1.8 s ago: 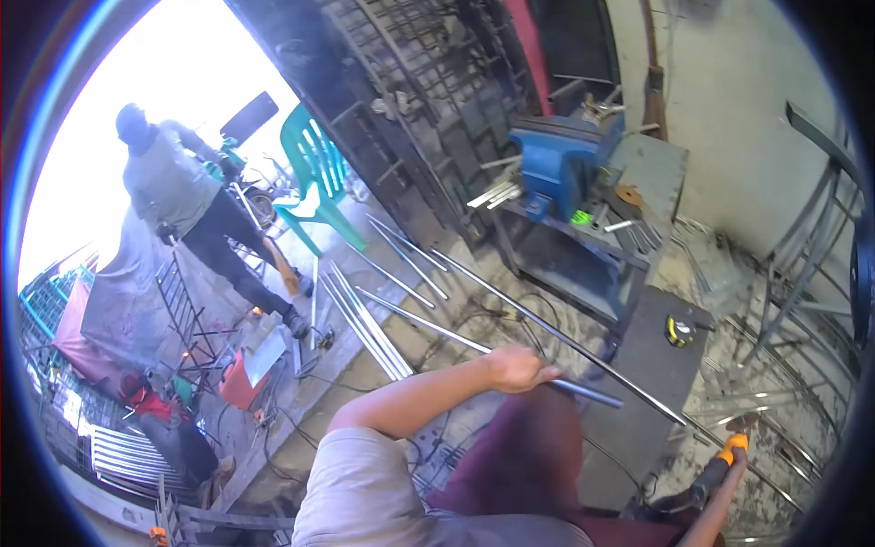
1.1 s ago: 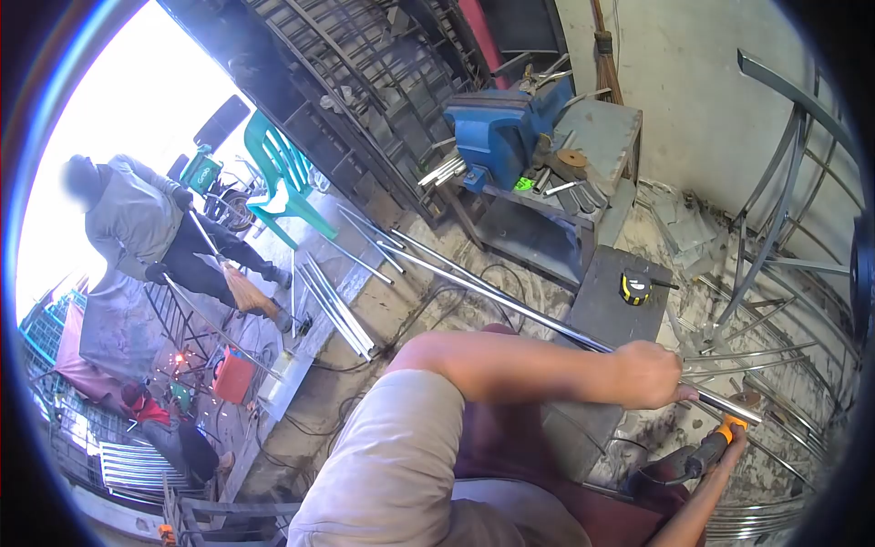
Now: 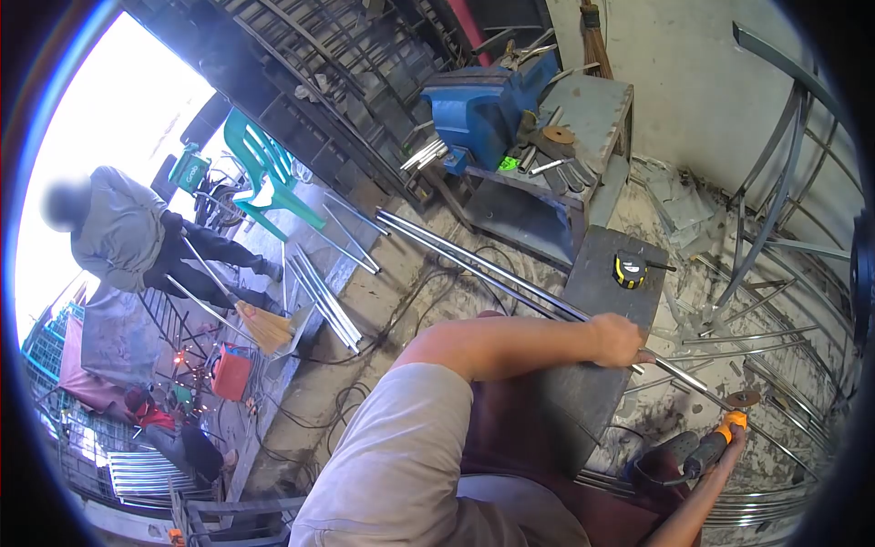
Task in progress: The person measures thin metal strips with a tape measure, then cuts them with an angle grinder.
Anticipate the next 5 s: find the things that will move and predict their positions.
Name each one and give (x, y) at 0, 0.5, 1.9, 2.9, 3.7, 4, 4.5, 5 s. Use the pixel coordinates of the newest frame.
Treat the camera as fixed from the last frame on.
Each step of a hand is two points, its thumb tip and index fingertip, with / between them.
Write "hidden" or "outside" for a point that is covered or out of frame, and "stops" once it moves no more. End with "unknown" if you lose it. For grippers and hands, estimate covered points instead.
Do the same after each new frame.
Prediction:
shiny steel tube: (536, 291) (531, 291) (532, 292) (511, 264) (495, 259) (488, 260) stops
shiny steel tube: (506, 289) (506, 289) (506, 289) (475, 266) (456, 265) (450, 267) (447, 269) (459, 271)
left hand: (651, 363)/(623, 348) (648, 364)/(618, 352) (638, 360)/(616, 343) (606, 319)/(617, 309) (586, 306)/(598, 290) (574, 307)/(585, 287) (564, 308)/(576, 288) (571, 322)/(583, 293)

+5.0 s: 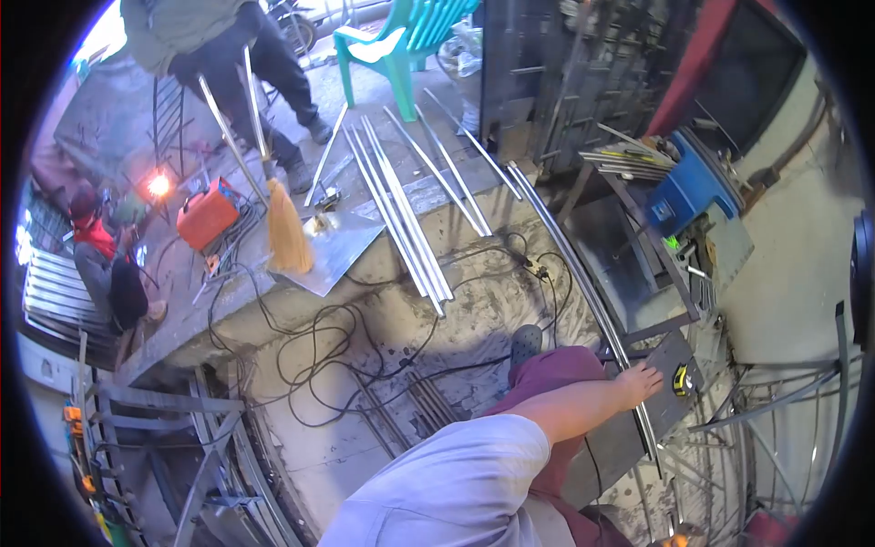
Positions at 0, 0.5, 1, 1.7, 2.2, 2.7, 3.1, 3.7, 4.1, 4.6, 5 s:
yellow angle grinder: hidden (659, 511) (662, 512) (646, 524) (655, 510) (652, 497) (649, 488) stops
shiny steel tube: (602, 305) (611, 336) (634, 355) (641, 369) (655, 382) (655, 376) (659, 387) stops
shiny steel tube: (592, 301) (614, 336) (633, 350) (644, 365) (648, 374) stops
left hand: (641, 399)/(660, 383) (625, 433)/(647, 416) (640, 422)/(654, 410) (652, 441)/(663, 426) (654, 435)/(667, 425) stops

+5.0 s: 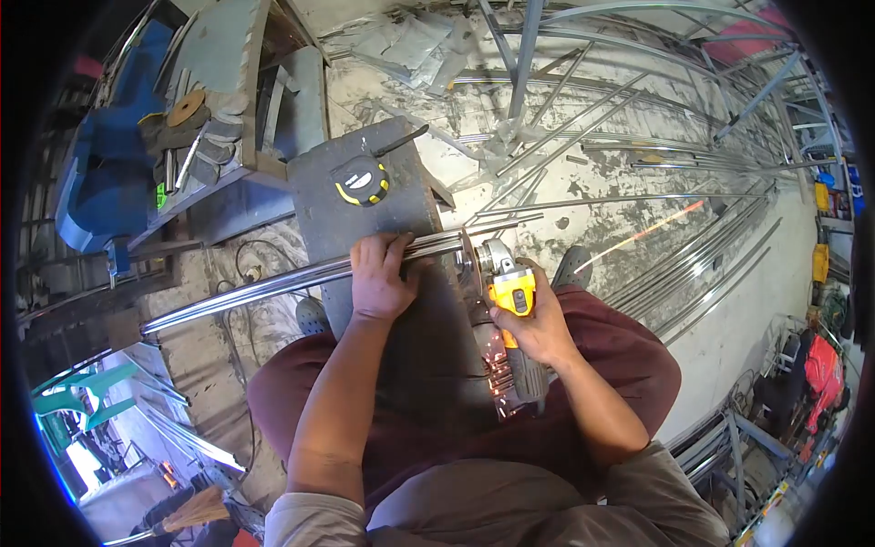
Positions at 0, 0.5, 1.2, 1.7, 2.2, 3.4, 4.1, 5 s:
yellow angle grinder: (514, 306) (514, 308) (514, 304) (512, 304) (512, 302) (512, 298) (512, 295) (551, 280)
shiny steel tube: (330, 264) (334, 263) (333, 262) (333, 262) (334, 261) (333, 262) (331, 264) (313, 271)
right hand: (495, 310)/(519, 262) (495, 312)/(519, 268) (492, 307)/(516, 265) (493, 308)/(517, 264) (492, 306)/(518, 261) (492, 301)/(517, 256) (493, 300)/(519, 255) (537, 286)/(560, 245)

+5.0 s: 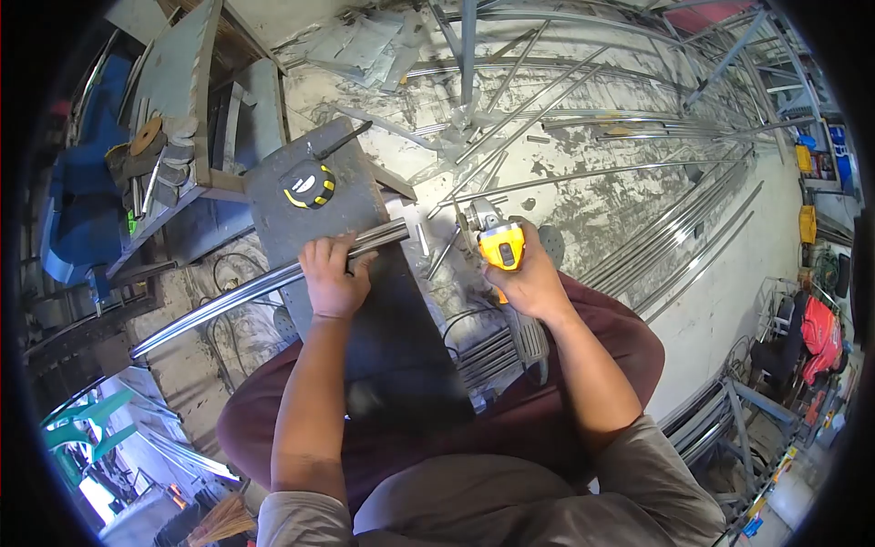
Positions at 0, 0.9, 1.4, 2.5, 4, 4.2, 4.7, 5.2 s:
yellow angle grinder: (505, 261) (498, 286) (493, 274) (456, 264) (543, 250) (548, 248) (528, 252) (529, 255)
shiny steel tube: (269, 276) (266, 308) hidden (256, 281) (190, 405) (165, 392) (133, 403) (133, 403)
shiny steel tube: (272, 284) (275, 301) hidden (254, 301) stops
left hand: (368, 255)/(352, 231) (396, 334)/(356, 298) unknown
right hand: (490, 268)/(511, 224) (487, 300)/(508, 247) (483, 288)/(505, 232) (451, 281)/(475, 216) (555, 221)/(546, 219) (560, 220)/(551, 220) (534, 226)/(526, 228) (541, 230)/(530, 231)

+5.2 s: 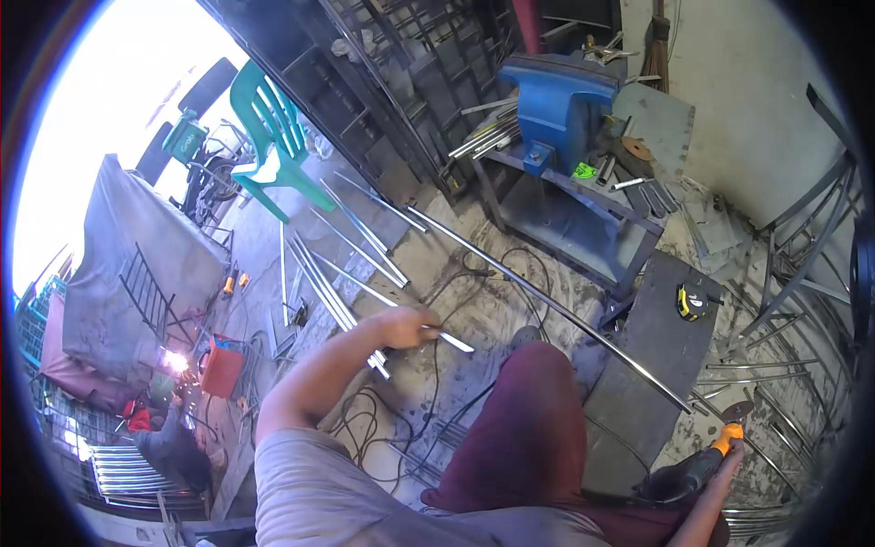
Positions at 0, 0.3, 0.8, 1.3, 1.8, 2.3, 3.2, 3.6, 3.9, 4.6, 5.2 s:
yellow angle grinder: (716, 450) (724, 455) (740, 465) (740, 471) (739, 471) (736, 472) (713, 456) (709, 438) stops
shiny steel tube: (556, 305) (556, 305) (556, 305) (556, 305) (556, 305) (556, 305) (578, 308) (579, 316) stops
shiny steel tube: (390, 304) (511, 360) (656, 369) (644, 334) (634, 332) (626, 328) (645, 321) (655, 327) stops
left hand: (433, 340)/(438, 332) (620, 417)/(607, 404) (758, 441)/(748, 420) (731, 416)/(721, 396) (722, 412)/(711, 394) (709, 407)/(700, 389) (684, 370)/(693, 349) stops
right hand: (736, 439)/(727, 436) (742, 443)/(733, 440) (759, 455)/(752, 448) (758, 460)/(751, 455) (757, 460)/(749, 456) (753, 460)/(746, 454) (735, 437)/(724, 430) (706, 427)/(717, 420) (698, 429)/(716, 418) stops

